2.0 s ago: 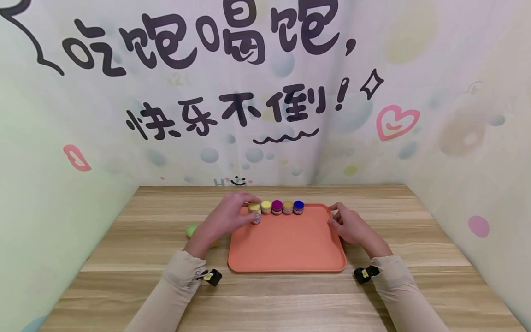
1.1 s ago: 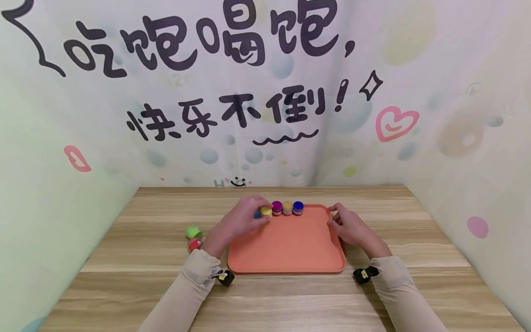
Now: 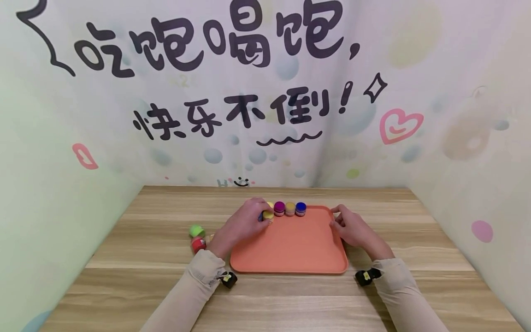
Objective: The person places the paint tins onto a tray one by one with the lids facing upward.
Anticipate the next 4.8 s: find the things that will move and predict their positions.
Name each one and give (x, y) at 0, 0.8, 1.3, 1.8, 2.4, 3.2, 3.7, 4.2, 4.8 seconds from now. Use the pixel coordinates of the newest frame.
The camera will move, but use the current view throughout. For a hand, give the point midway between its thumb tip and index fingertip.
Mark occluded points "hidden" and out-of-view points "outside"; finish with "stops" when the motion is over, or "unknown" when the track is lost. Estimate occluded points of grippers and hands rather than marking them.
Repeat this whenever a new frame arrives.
tan-lidded paint tin: (209, 240) (209, 240) (209, 240) (209, 240) (209, 240) (209, 240) (213, 241) (214, 241) (221, 240)
left hand: (272, 217) (272, 216) (268, 213) (253, 215) (237, 221) (219, 232) (217, 244) (217, 243) (221, 240)

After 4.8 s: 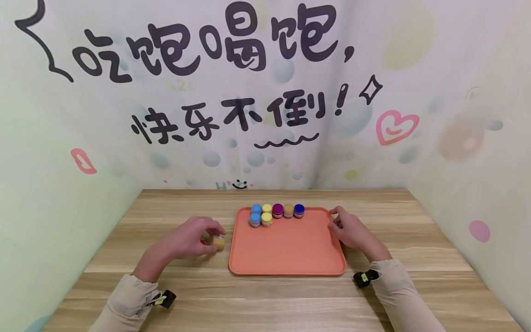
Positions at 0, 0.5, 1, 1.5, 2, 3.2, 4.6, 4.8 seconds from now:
tan-lidded paint tin: (218, 243) (223, 236) (231, 228) (247, 226) (259, 218) (274, 213) (276, 218) (277, 218)
left hand: (220, 242) (226, 237) (235, 232) (250, 228) (262, 220) (280, 216) (283, 222) (283, 223)

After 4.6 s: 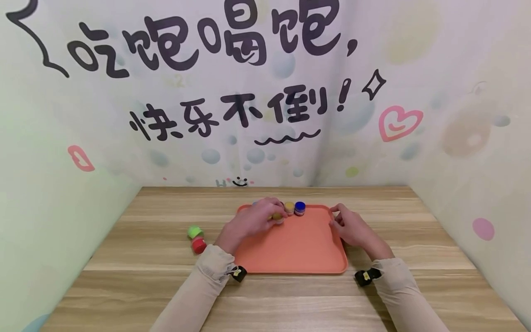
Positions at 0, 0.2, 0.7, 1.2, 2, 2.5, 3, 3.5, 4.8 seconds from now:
left hand: (284, 220) (284, 221) (282, 220) (282, 220) (272, 217) (259, 218) (244, 215) (224, 218) (198, 228)

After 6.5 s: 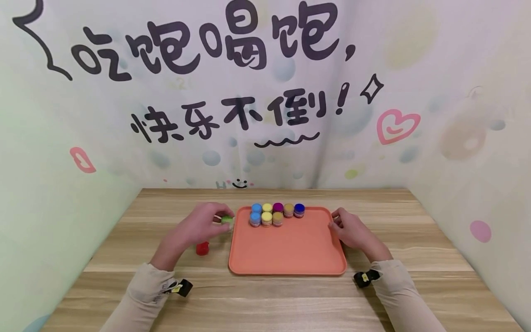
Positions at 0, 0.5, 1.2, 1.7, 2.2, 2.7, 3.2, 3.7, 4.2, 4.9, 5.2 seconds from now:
green-lidded paint tin: (227, 221) (240, 220) (254, 215) (267, 213) (276, 212) (284, 212) (290, 214) stops
left hand: (231, 222) (244, 223) (258, 217) (272, 215) (282, 215) (289, 216) (295, 217) (295, 219) stops

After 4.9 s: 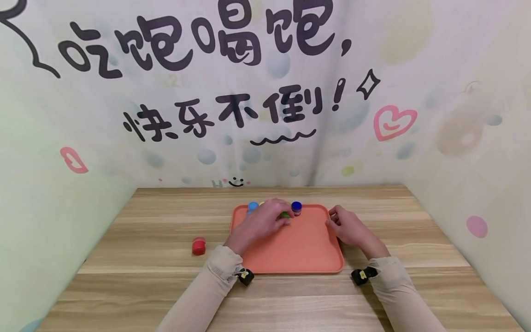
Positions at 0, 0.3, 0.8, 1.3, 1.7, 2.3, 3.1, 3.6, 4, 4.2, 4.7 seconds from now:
left hand: (291, 220) (291, 220) (284, 217) (277, 212) (260, 216) (236, 224) (210, 233) (203, 240) (204, 242) (206, 244) (210, 243)

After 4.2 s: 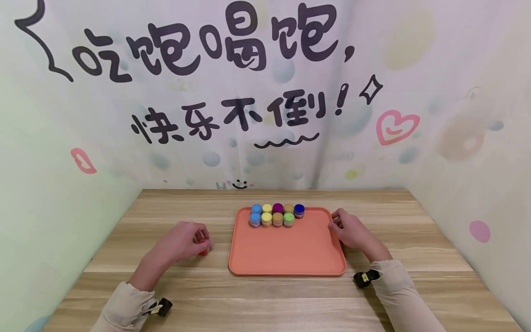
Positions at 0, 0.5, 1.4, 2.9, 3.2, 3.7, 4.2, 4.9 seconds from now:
red-lidded paint tin: (204, 251) (209, 240) (221, 230) (269, 218) (277, 215) (290, 212) (298, 212) (300, 212)
left hand: (210, 244) (214, 243) (226, 233) (273, 223) (282, 219) (294, 214) (300, 216) (303, 216)

